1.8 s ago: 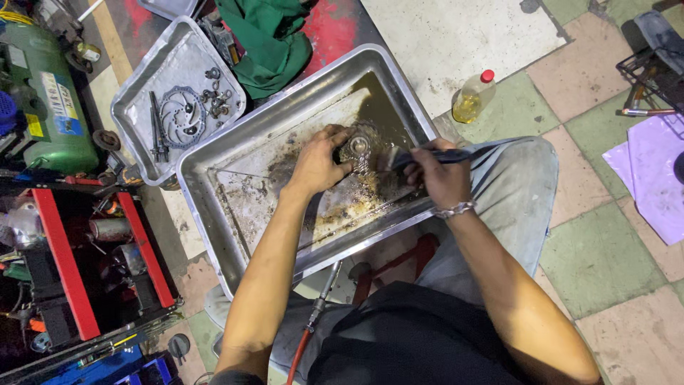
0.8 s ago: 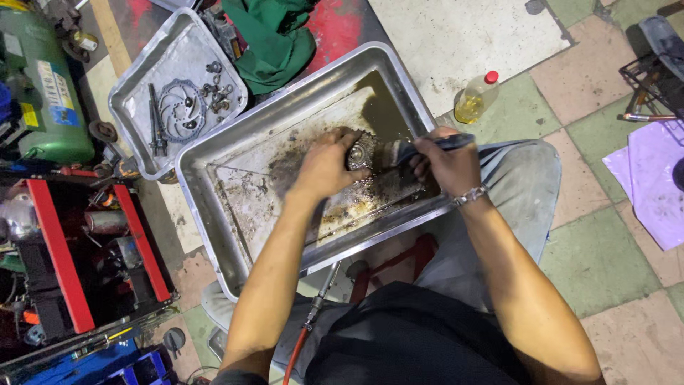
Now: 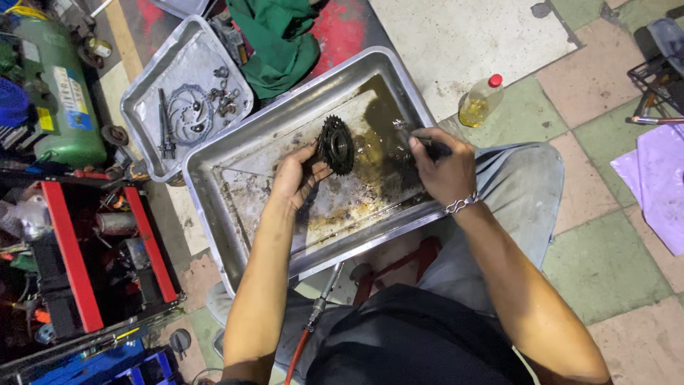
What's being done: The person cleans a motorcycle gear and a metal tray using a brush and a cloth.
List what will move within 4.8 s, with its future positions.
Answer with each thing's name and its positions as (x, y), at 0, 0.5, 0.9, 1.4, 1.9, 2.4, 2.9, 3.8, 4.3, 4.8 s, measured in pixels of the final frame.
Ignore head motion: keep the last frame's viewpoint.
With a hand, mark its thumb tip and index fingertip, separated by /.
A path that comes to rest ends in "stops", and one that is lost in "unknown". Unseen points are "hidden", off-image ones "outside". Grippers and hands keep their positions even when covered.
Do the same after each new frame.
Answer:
bicycle gear cassette: (337, 145) (337, 145) (335, 140) (341, 144) (344, 144) (345, 142) (337, 142) (340, 150) (345, 156) (351, 155)
flat paintbrush: (419, 141) (394, 134) (394, 144) (382, 153) (388, 146) (374, 141) (394, 123) (371, 156) (413, 134) (368, 141)
left hand: (310, 146)/(321, 141) (311, 145)/(325, 143) (308, 142)/(323, 140) (318, 138)/(325, 145) (322, 139)/(327, 148) (317, 146)/(330, 145) (308, 150)/(317, 149) (318, 147)/(324, 154) (349, 169)/(323, 133) (359, 175)/(321, 135)
right hand: (414, 137)/(415, 133) (400, 128)/(393, 130) (391, 138)/(388, 141) (376, 160)/(373, 150) (378, 144)/(380, 140) (396, 128)/(387, 134) (392, 128)/(390, 132) (367, 165)/(360, 153) (406, 133)/(408, 128) (355, 141)/(356, 132)

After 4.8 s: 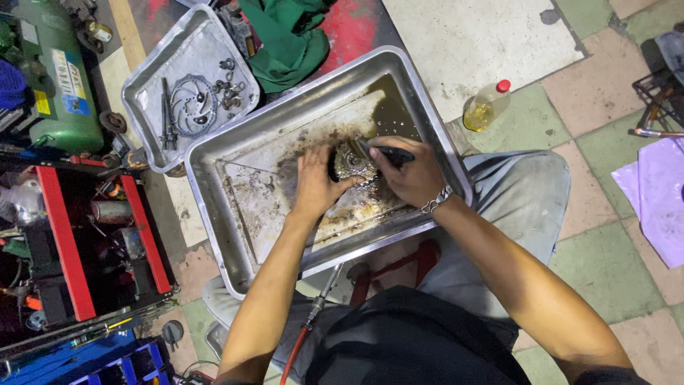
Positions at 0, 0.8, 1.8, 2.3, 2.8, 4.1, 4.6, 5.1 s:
bicycle gear cassette: (354, 163) (358, 169) (367, 169) (366, 170) (364, 173) (358, 179) (353, 178) (337, 169)
flat paintbrush: (383, 152) (368, 145) (365, 140) (356, 144) (384, 138) (398, 136) (382, 158) (394, 165)
left hand: (359, 182)/(326, 140) (369, 186)/(334, 141) (377, 188)/(334, 149) (378, 186)/(339, 146) (372, 191)/(347, 153) (357, 196)/(335, 160) (358, 189)/(329, 166) (322, 156)/(325, 172)
right hand: (372, 151)/(371, 142) (365, 146)/(367, 140) (357, 138)/(363, 134) (349, 151)/(355, 144) (382, 143)/(385, 133) (391, 142)/(395, 135) (378, 156)/(379, 151) (404, 189)/(389, 168)

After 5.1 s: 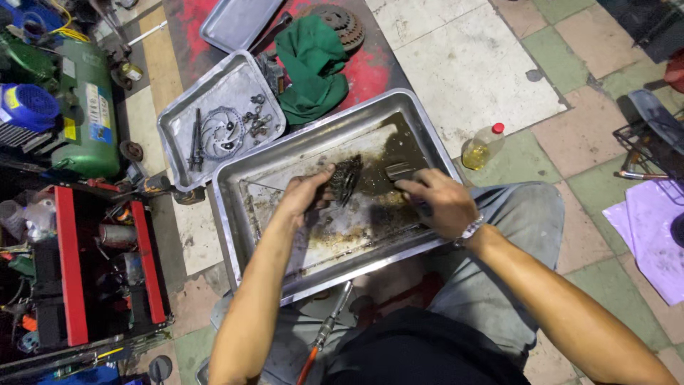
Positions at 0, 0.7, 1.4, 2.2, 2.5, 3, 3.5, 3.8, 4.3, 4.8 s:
bicycle gear cassette: (345, 180) (346, 189) (351, 188) (363, 187) (351, 185) (333, 198) (321, 230) (317, 227) (316, 252) (281, 270)
flat paintbrush: (408, 180) (405, 356) stops
air blow gun: (335, 313) (335, 313) (335, 313) (335, 313) (335, 313) (335, 313) (391, 275) (416, 258) (510, 256) outside
orange air hose: (307, 366) (307, 366) (307, 366) (307, 366) (307, 366) (307, 366) (307, 366) (301, 349) outside hidden
left hand: (334, 165)/(332, 181) (326, 179)/(330, 188) (330, 184)/(340, 187) (337, 213)/(322, 191) (353, 218)/(336, 193) (344, 218)/(330, 213) (333, 245)/(310, 236) (331, 245)/(305, 235) (329, 275)/(300, 254) (300, 294)/(274, 272)
right hand: (413, 203)/(402, 183) (394, 232)/(395, 223) (340, 212)/(357, 147) (350, 196)/(369, 150) (348, 183)/(364, 157) (390, 243)/(385, 235) (359, 266)/(346, 274) (414, 251)/(406, 265) (511, 249)/(502, 251) outside/(315, 371)

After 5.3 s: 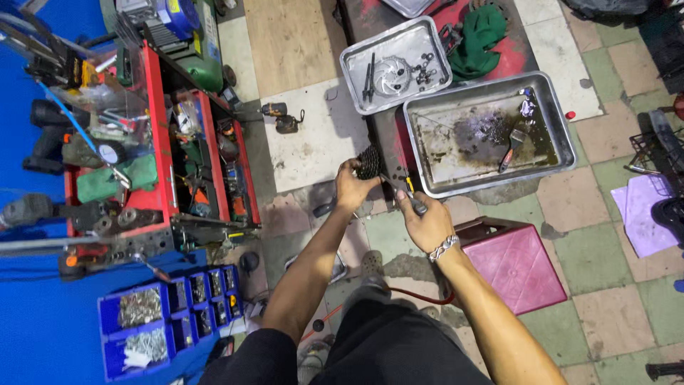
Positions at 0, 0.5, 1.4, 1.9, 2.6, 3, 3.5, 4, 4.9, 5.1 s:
bicycle gear cassette: (368, 164) (371, 175) (364, 173) (364, 177) (364, 179) (360, 180) (355, 181) (353, 175) (360, 188) (350, 173)
air blow gun: (411, 201) (403, 191) (408, 199) (406, 197) (406, 189) (407, 183) (411, 183) (414, 179) (411, 167) (422, 191)
orange air hose: (411, 294) (387, 254) (407, 248) (410, 242) (411, 230) (405, 228) (406, 239) (344, 254) (397, 218) (419, 230)
left hand: (380, 181)/(357, 167) (377, 195)/(358, 167) (365, 198)/(356, 170) (363, 197)/(356, 171) (360, 205)/(354, 173) (353, 206)/(355, 180) (347, 200)/(351, 180) (361, 199)/(344, 174) (353, 190)/(349, 179) (344, 174)/(336, 174)
right hand: (400, 197)/(410, 203) (391, 189)/(406, 190) (394, 196)/(408, 202) (391, 195)/(405, 197) (391, 187)/(401, 192) (392, 178)/(409, 184) (399, 183)/(412, 190) (398, 182)/(416, 182) (388, 172)/(391, 173) (405, 191)/(411, 197)

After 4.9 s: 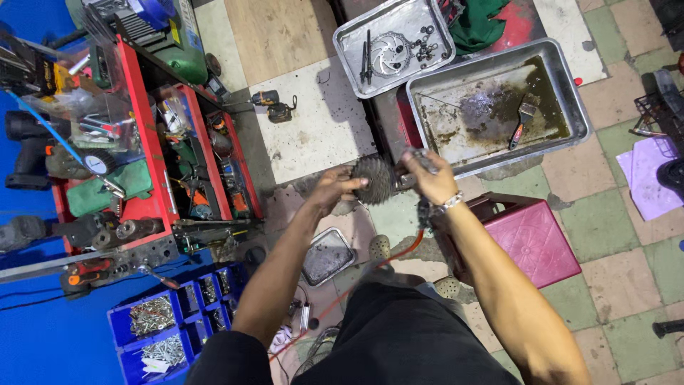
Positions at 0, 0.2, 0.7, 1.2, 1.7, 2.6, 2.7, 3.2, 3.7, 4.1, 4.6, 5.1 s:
bicycle gear cassette: (373, 180) (363, 163) (369, 157) (369, 155) (365, 154) (374, 166) (375, 166) (373, 164) (372, 161) (376, 157) (364, 147) (361, 147)
air blow gun: (423, 163) (434, 189) (418, 193) (407, 196) (409, 199) (423, 188) (424, 189) (417, 197) (415, 194) (409, 192) (398, 200) (411, 196)
orange air hose: (393, 257) (412, 275) (411, 271) (409, 273) (409, 276) (405, 272) (406, 272) (410, 278) (407, 276) (404, 272) (402, 268) (398, 266)
left hand: (365, 184)/(361, 171) (356, 165)/(348, 165) (361, 159)/(350, 158) (363, 159)/(346, 154) (355, 156)/(345, 154) (358, 173)/(347, 159) (359, 174)/(348, 158) (363, 174)/(349, 156) (361, 170)/(348, 155) (363, 166)/(352, 149) (350, 143)/(358, 146) (345, 146)/(355, 146)
right hand: (401, 164)/(404, 164) (420, 184)/(426, 189) (403, 186)/(417, 186) (392, 191)/(407, 193) (395, 191)/(411, 194) (409, 177)/(412, 191) (406, 180)/(408, 196) (400, 187)/(410, 196) (399, 185)/(403, 201) (395, 184)/(403, 194) (391, 191)/(398, 195) (397, 185)/(403, 193)

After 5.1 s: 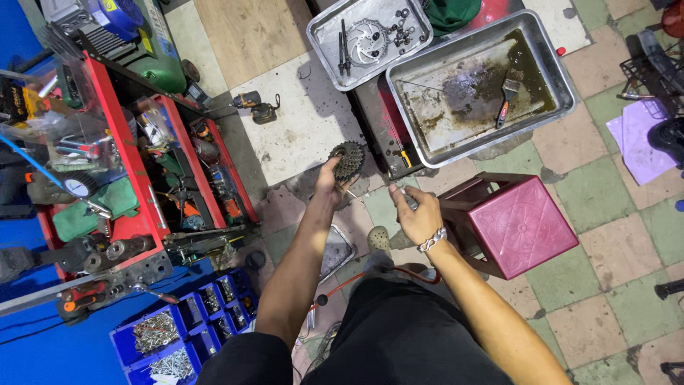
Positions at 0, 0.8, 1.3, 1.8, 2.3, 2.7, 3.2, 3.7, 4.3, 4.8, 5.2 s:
bicycle gear cassette: (346, 160) (348, 164) (337, 164) (344, 168) (349, 59) (332, 17) outside outside outside hidden hidden
air blow gun: (406, 198) (397, 203) (396, 193) (403, 185) (400, 168) (397, 135) (371, 148) (351, 167) (393, 226) hidden hidden
orange air hose: (406, 272) (404, 271) (346, 295) (401, 274) (357, 232) (352, 188) (311, 213) (314, 221) hidden hidden hidden
left hand: (338, 157)/(348, 154) (341, 163)/(350, 161) (349, 173)/(324, 163) (349, 177)/(329, 165) (333, 81)/(328, 89) (310, 69)/(292, 69) (380, 185)/(375, 177) (318, 183)/(314, 186) (383, 204)/(381, 200) (446, 202)/(442, 200) (495, 229)/(490, 228)
right hand: (390, 191)/(399, 196) (383, 196)/(390, 205) (380, 191)/(389, 194) (392, 178)/(395, 183) (421, 158)/(410, 167) (413, 136)/(394, 144) (385, 136)/(369, 141) (346, 168)/(345, 169) (389, 220)/(388, 221) (410, 250)/(410, 253) (433, 271)/(432, 273)

